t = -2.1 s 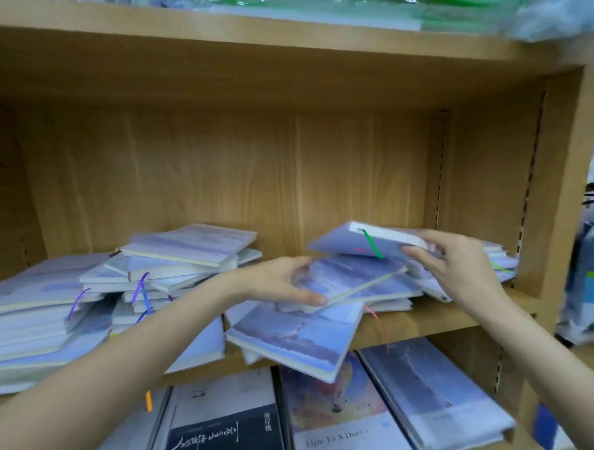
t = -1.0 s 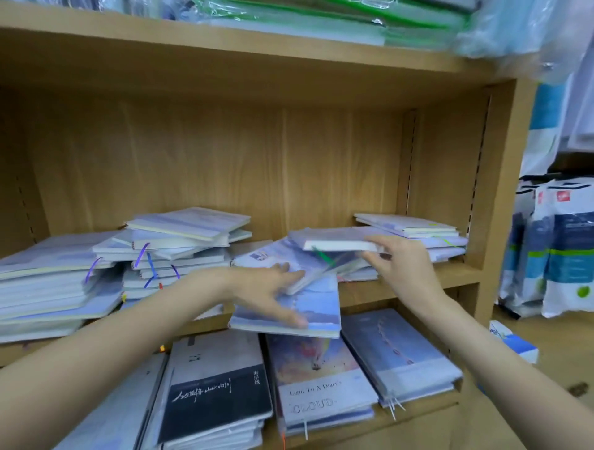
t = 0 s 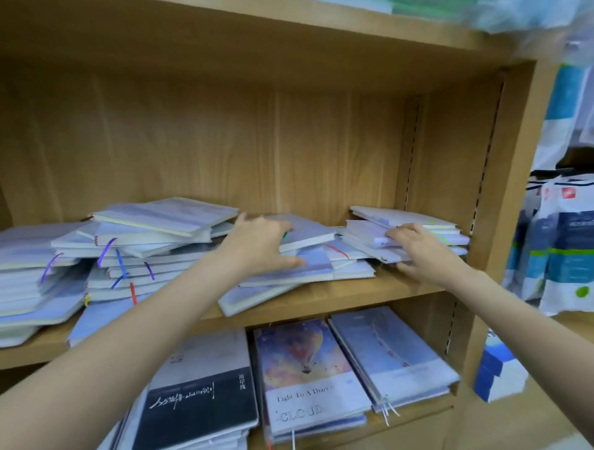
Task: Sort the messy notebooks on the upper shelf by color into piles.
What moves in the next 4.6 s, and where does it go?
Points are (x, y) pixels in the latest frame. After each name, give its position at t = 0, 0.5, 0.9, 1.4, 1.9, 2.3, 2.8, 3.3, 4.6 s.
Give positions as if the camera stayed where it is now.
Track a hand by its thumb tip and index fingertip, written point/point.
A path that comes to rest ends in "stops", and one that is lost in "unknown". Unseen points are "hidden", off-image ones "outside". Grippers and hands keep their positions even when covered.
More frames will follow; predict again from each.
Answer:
thick blue notebook with green ribbon: (299, 232) (287, 225) (263, 224) (264, 228) (307, 233) (307, 228) (301, 225) (263, 230) (274, 236)
white notebook with blue Ferris wheel picture: hidden (366, 236) (366, 236) (366, 236) (366, 236) (362, 241) (352, 228) (378, 260) (487, 349)
thick lavender notebook: (376, 234) (389, 210) (359, 228) (343, 224) (360, 220) (362, 231) stops
thin lilac notebook with pink sticker: hidden (371, 197) (294, 220) (330, 231) (341, 218) (341, 215) (340, 213) (336, 232) (312, 235)
left hand: (304, 256)/(293, 220) (317, 255)/(316, 245) (295, 254)/(301, 249) (310, 271)/(320, 208) (328, 221)/(337, 198) (330, 218)/(335, 193) (325, 214)/(321, 196) (324, 243)/(321, 222) (411, 326)/(407, 280)
right hand: (397, 266)/(387, 237) (384, 185)/(393, 187) (292, 235)/(302, 218) (381, 247)/(378, 223) (386, 221)/(401, 232) (365, 257)/(358, 243) (383, 262)/(373, 255) (419, 287)/(423, 259) (535, 273)/(526, 260)

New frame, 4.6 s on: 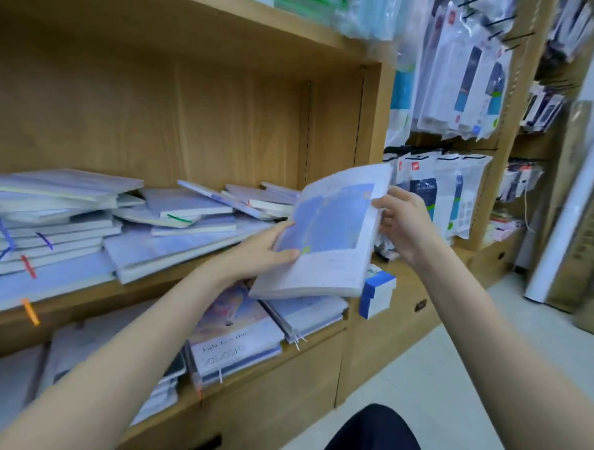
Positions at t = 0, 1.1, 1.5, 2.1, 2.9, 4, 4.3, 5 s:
white notebook with blue Ferris wheel picture: (327, 232) (226, 320) (224, 315) stops
large notebook with blue sky cover: (181, 243) (181, 243) (181, 243) (181, 243) (193, 245) (235, 249) (233, 240) (292, 372)
left hand: (302, 251)/(300, 222) (218, 370)/(212, 335) (211, 340)/(217, 316) (193, 222)/(186, 211) (143, 216)/(164, 221) (200, 253)/(211, 233) (199, 229)/(198, 233) (257, 364)/(253, 329)
right hand: (373, 204)/(367, 195) (267, 327)/(268, 312) (262, 315)/(268, 302) (248, 234)/(255, 213) (228, 245)/(226, 230) (252, 233)/(270, 223) (267, 226)/(273, 203) (324, 364)/(323, 339)

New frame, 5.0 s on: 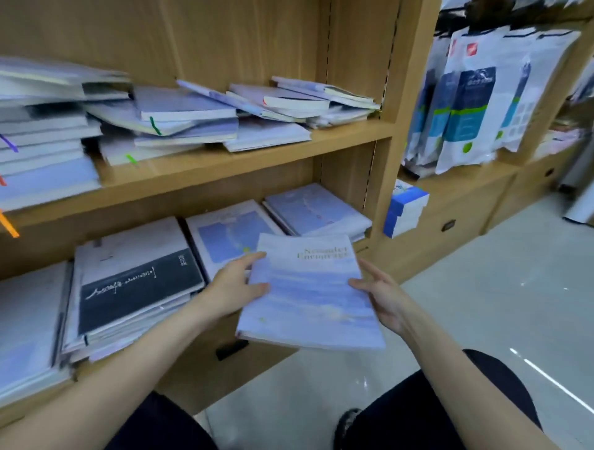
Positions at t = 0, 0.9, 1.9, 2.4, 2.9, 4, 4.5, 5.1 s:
large notebook with blue sky cover: (311, 289) (318, 207) (324, 214) stops
thick lavender notebook: (278, 98) (278, 98) (284, 97) (284, 95) (283, 97) (250, 92) (230, 85) (214, 78)
thin lilac notebook with pink sticker: (237, 101) (237, 101) (237, 101) (237, 101) (237, 101) (263, 113) hidden hidden
small pale notebook with green sticker: (325, 90) (325, 90) (313, 84) (310, 75) (320, 85) (317, 87) (324, 90) (326, 89)
left hand: (273, 282)/(267, 248) (296, 227)/(298, 210) (300, 118)/(293, 95) (287, 118)/(290, 95) (285, 118)/(288, 96) (226, 98)/(246, 87) (300, 126)/(295, 118) (283, 109)/(281, 94)
right hand: (346, 283)/(344, 258) (334, 223)/(338, 200) (322, 108)/(320, 81) (323, 73)/(330, 85) (334, 110)/(329, 85) (350, 98)/(338, 87) (343, 111)/(340, 91) (338, 104)/(333, 92)

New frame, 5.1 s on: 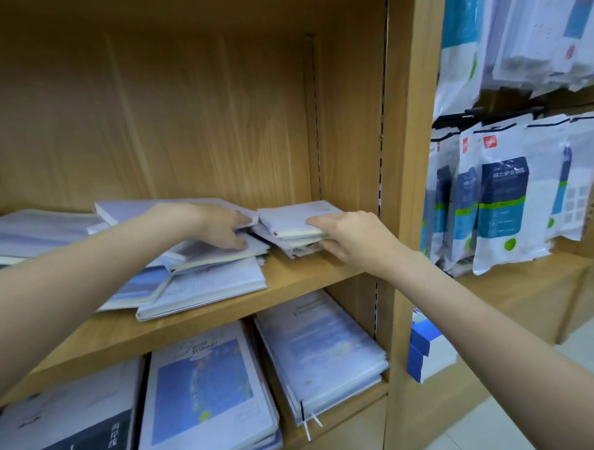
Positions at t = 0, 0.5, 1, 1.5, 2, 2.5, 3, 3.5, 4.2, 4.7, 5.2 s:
thick blue notebook with green ribbon: (116, 247) (116, 247) (116, 247) (116, 247) (116, 247) (116, 247) (66, 246) outside stops
thick lavender notebook: (172, 212) (145, 212) (161, 215) (162, 215) (209, 223) (153, 221) (156, 199) (199, 184) (158, 235) outside outside
thin lilac notebook with pink sticker: hidden hidden hidden hidden (198, 245) (198, 245) (198, 245) (210, 237) (18, 149) (59, 147) (30, 237)
small pale notebook with green sticker: (299, 219) (308, 202) (304, 217) (305, 210) (291, 215) (277, 220) stops
left hand: (249, 241)/(254, 219) (233, 237)/(241, 234) (251, 242)/(261, 250) (273, 242)/(282, 239) (200, 208)/(226, 197) (84, 260)/(75, 195) (70, 290)/(72, 215) (157, 243)/(180, 229) outside (1, 153)/(1, 170) outside
right hand: (316, 233)/(311, 218) (333, 219)/(327, 206) (311, 243)/(310, 213) (311, 232)/(312, 212) (295, 231)/(298, 215) (150, 246)/(177, 208) (196, 204)/(208, 199) (261, 177)/(256, 161) (236, 266)/(229, 246) (134, 181)/(121, 151) outside/(23, 241)

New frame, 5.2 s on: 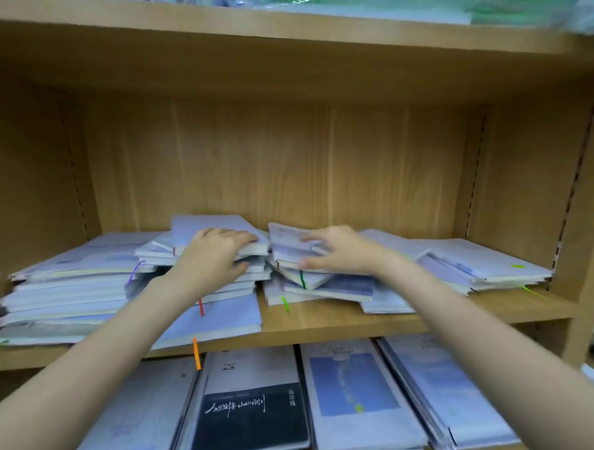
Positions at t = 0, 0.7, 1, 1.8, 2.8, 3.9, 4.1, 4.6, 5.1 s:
thick blue notebook with green ribbon: (297, 249) (297, 249) (297, 249) (316, 248) hidden (301, 281) stops
thin lilac notebook with pink sticker: (302, 239) (341, 194) (329, 212) (400, 248) (321, 249) (398, 204) (437, 151) (359, 266) (371, 261)
pale notebook with pink sticker: hidden hidden hidden (298, 236) (296, 263) (322, 174) (366, 173) (357, 299) (373, 295)
thick blue notebook with purple ribbon: (213, 232) (185, 241) stops
left hand: (247, 254)/(257, 229) (290, 278)/(299, 254) (264, 272)/(265, 271) (302, 240)/(307, 250) (285, 273)/(289, 269) (280, 99)/(286, 109) (308, 140)/(311, 139) (313, 289)/(309, 263) (337, 292)/(341, 273)
right hand: (297, 262)/(299, 242) (373, 170)/(367, 176) (346, 199)/(341, 185) (381, 274)/(367, 250) (316, 291)/(313, 253) (441, 157)/(428, 159) (493, 122)/(482, 119) (389, 274)/(385, 276) (405, 276)/(415, 270)

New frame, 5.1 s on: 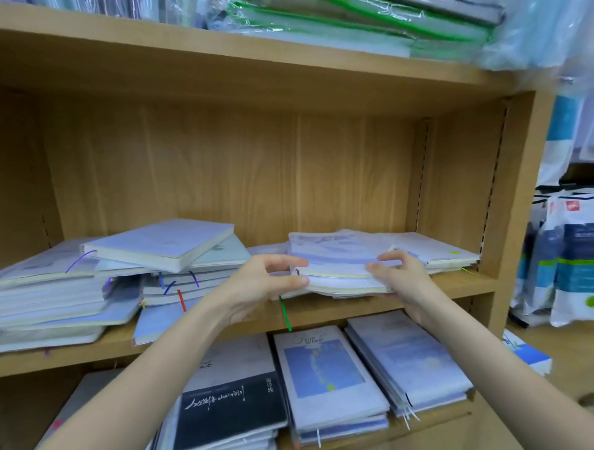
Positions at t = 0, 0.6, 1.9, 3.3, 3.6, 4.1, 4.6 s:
thick blue notebook with green ribbon: (274, 255) (274, 255) (274, 255) (288, 260) stops
thin lilac notebook with pink sticker: (336, 252) (411, 209) (411, 239) stops
pale notebook with pink sticker: (339, 280) (434, 233) (457, 252) (457, 252) (457, 252) hidden hidden
thick blue notebook with purple ribbon: (162, 243) (162, 243) (162, 243) (162, 243) (162, 243) (172, 241) (181, 237)
left hand: (309, 279)/(311, 263) (415, 245)/(407, 222) (331, 244)/(333, 238) (304, 293)/(309, 260) (294, 265)/(296, 251) (177, 274)/(170, 239) (107, 282)/(101, 242)
right hand: (365, 263)/(373, 258) (465, 211)/(464, 205) (376, 249)/(370, 230) (395, 263)/(386, 248) (358, 264)/(351, 239) (243, 269)/(241, 225) (192, 244)/(200, 238)

